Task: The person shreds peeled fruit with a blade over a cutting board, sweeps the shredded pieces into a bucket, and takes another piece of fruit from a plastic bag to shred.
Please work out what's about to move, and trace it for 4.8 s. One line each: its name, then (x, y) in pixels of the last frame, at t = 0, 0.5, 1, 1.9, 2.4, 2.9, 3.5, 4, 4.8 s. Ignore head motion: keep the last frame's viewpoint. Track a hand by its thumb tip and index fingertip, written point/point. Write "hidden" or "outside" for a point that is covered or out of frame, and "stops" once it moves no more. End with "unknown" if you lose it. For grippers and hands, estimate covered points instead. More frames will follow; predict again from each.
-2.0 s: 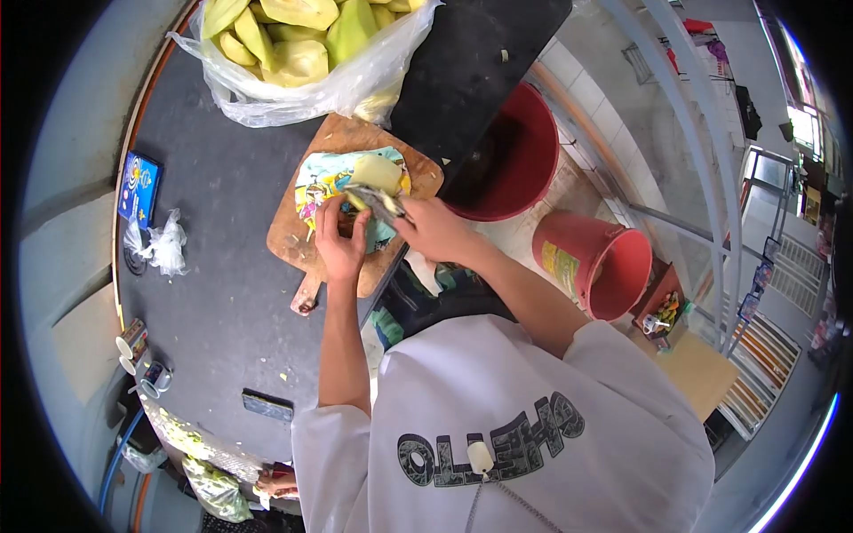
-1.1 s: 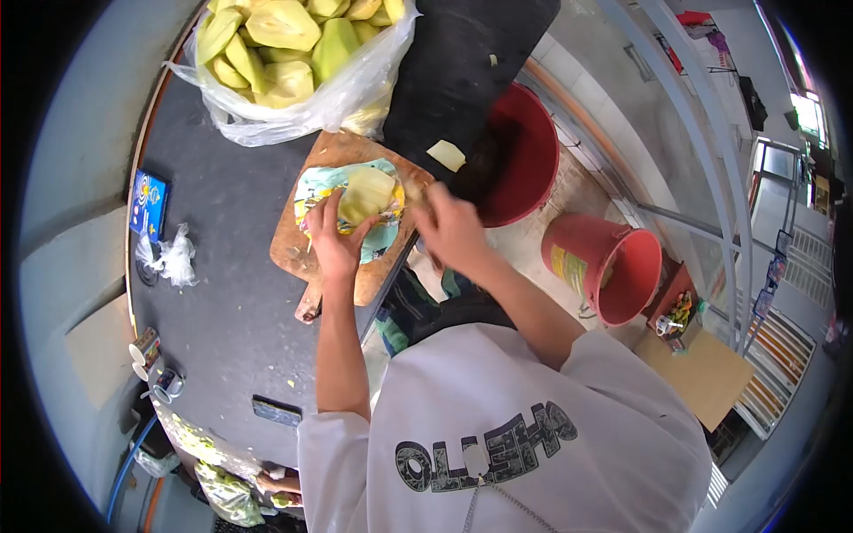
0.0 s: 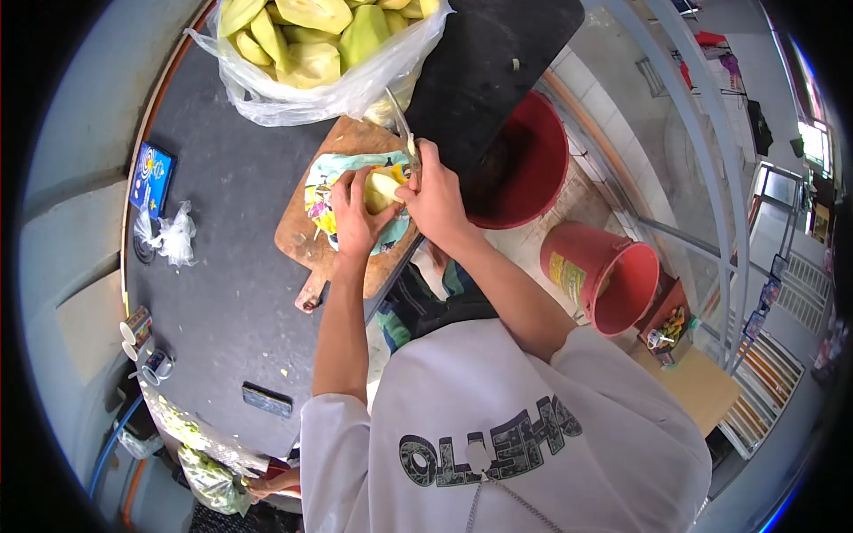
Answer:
knife: (405, 131) (423, 137) (440, 187) (388, 188) (376, 200) (372, 197) (376, 199) (373, 201) (367, 212)
left hand: (395, 206)/(370, 168) (404, 192)/(385, 159) (400, 216)/(397, 189) (373, 223)/(373, 202) (372, 226)/(376, 210) (371, 226)/(375, 212) (374, 217)/(373, 212) stops
right hand: (403, 188)/(416, 146) (416, 191)/(435, 153) (442, 215)/(452, 191) (420, 208)/(423, 194) (420, 220)/(419, 210) (411, 222)/(413, 212) (408, 218)/(408, 205) (402, 226)/(403, 212) (395, 224)/(399, 212)

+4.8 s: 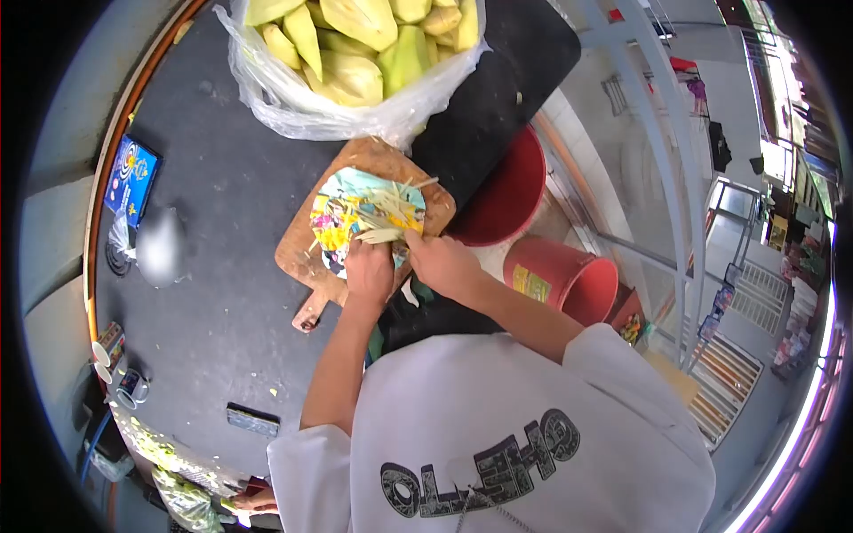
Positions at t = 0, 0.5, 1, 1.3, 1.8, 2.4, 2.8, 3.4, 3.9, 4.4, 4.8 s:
left hand: (385, 240)/(386, 233) (384, 244)/(384, 237) (392, 252)/(384, 237) (399, 267)/(386, 250) (384, 257)/(384, 248) (378, 255)/(382, 242) (375, 253)/(379, 235) (376, 256)/(379, 242) (375, 257)/(377, 246) (374, 258)/(376, 245) (374, 265)/(377, 251)
right hand: (412, 249)/(416, 237) (413, 255)/(416, 243) (406, 253)/(411, 241) (407, 260)/(412, 249) (412, 266)/(414, 247) (408, 263)/(411, 246) (409, 261)/(415, 254) (407, 263)/(410, 239) (407, 261)/(411, 248) (405, 270)/(409, 244) (406, 276)/(408, 252)

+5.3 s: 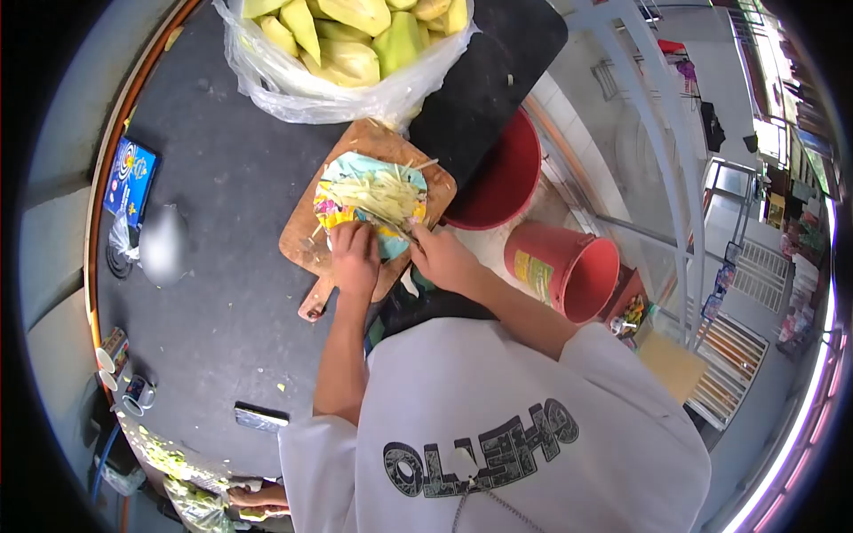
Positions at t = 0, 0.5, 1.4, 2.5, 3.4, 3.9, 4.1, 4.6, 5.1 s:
knife: (391, 224) (405, 220) (549, 189) (542, 180) (506, 200) (431, 206) (423, 205) (417, 194) (421, 206)
colorful patterned cloth: (369, 204) (373, 207) (502, 172) (390, 197) stops
peeled green fruit piece: (355, 13) (355, 13) (355, 13) (355, 13) (369, 12) (399, 215) (402, 213) (397, 206) (394, 208)
left hand: (371, 236)/(368, 226) (347, 222)/(339, 224) (507, 164)/(499, 159) (347, 221)/(341, 224) (350, 20)/outside (397, 212)/(393, 206) (400, 215)/(377, 205) (411, 220)/(390, 209) (412, 218)/(388, 197)
right hand: (413, 247)/(418, 238) (429, 247)/(435, 239) (551, 194)/(556, 190) (542, 188)/(540, 187) (508, 229)/(515, 220) (456, 234)/(454, 210) (445, 239)/(443, 217) (437, 227)/(440, 212) (457, 247)/(455, 226)

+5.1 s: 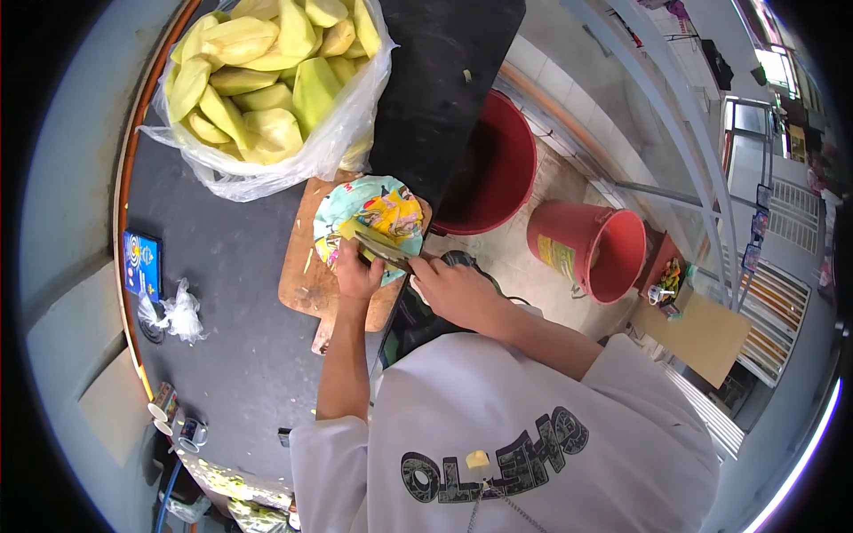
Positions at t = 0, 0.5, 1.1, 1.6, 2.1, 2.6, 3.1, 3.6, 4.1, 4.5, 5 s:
right hand: (425, 283)/(421, 261) (420, 277)/(426, 267) (434, 284)/(430, 269) (426, 271)/(424, 259) (419, 262)/(416, 252) (408, 263)/(409, 252) (432, 285)/(428, 270) (411, 262)/(412, 251) (422, 283)/(420, 268) (428, 285)/(424, 273) (412, 264)/(413, 253)

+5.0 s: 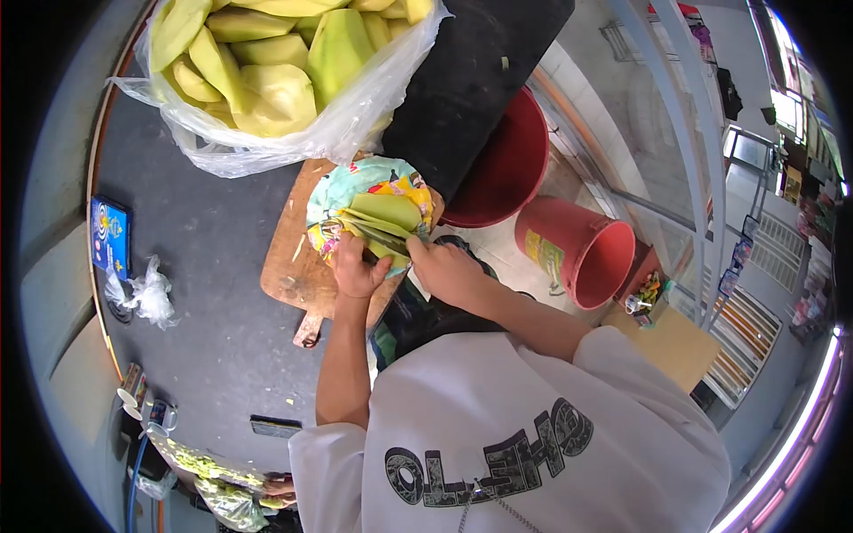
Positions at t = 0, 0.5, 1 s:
knife: (382, 240) (391, 261) (391, 254)
left hand: (396, 255)/(369, 239) (395, 254)/(366, 221) (398, 253)/(368, 228)
right hand: (420, 265)/(422, 254) (437, 294)/(439, 281) (424, 278)/(428, 265)

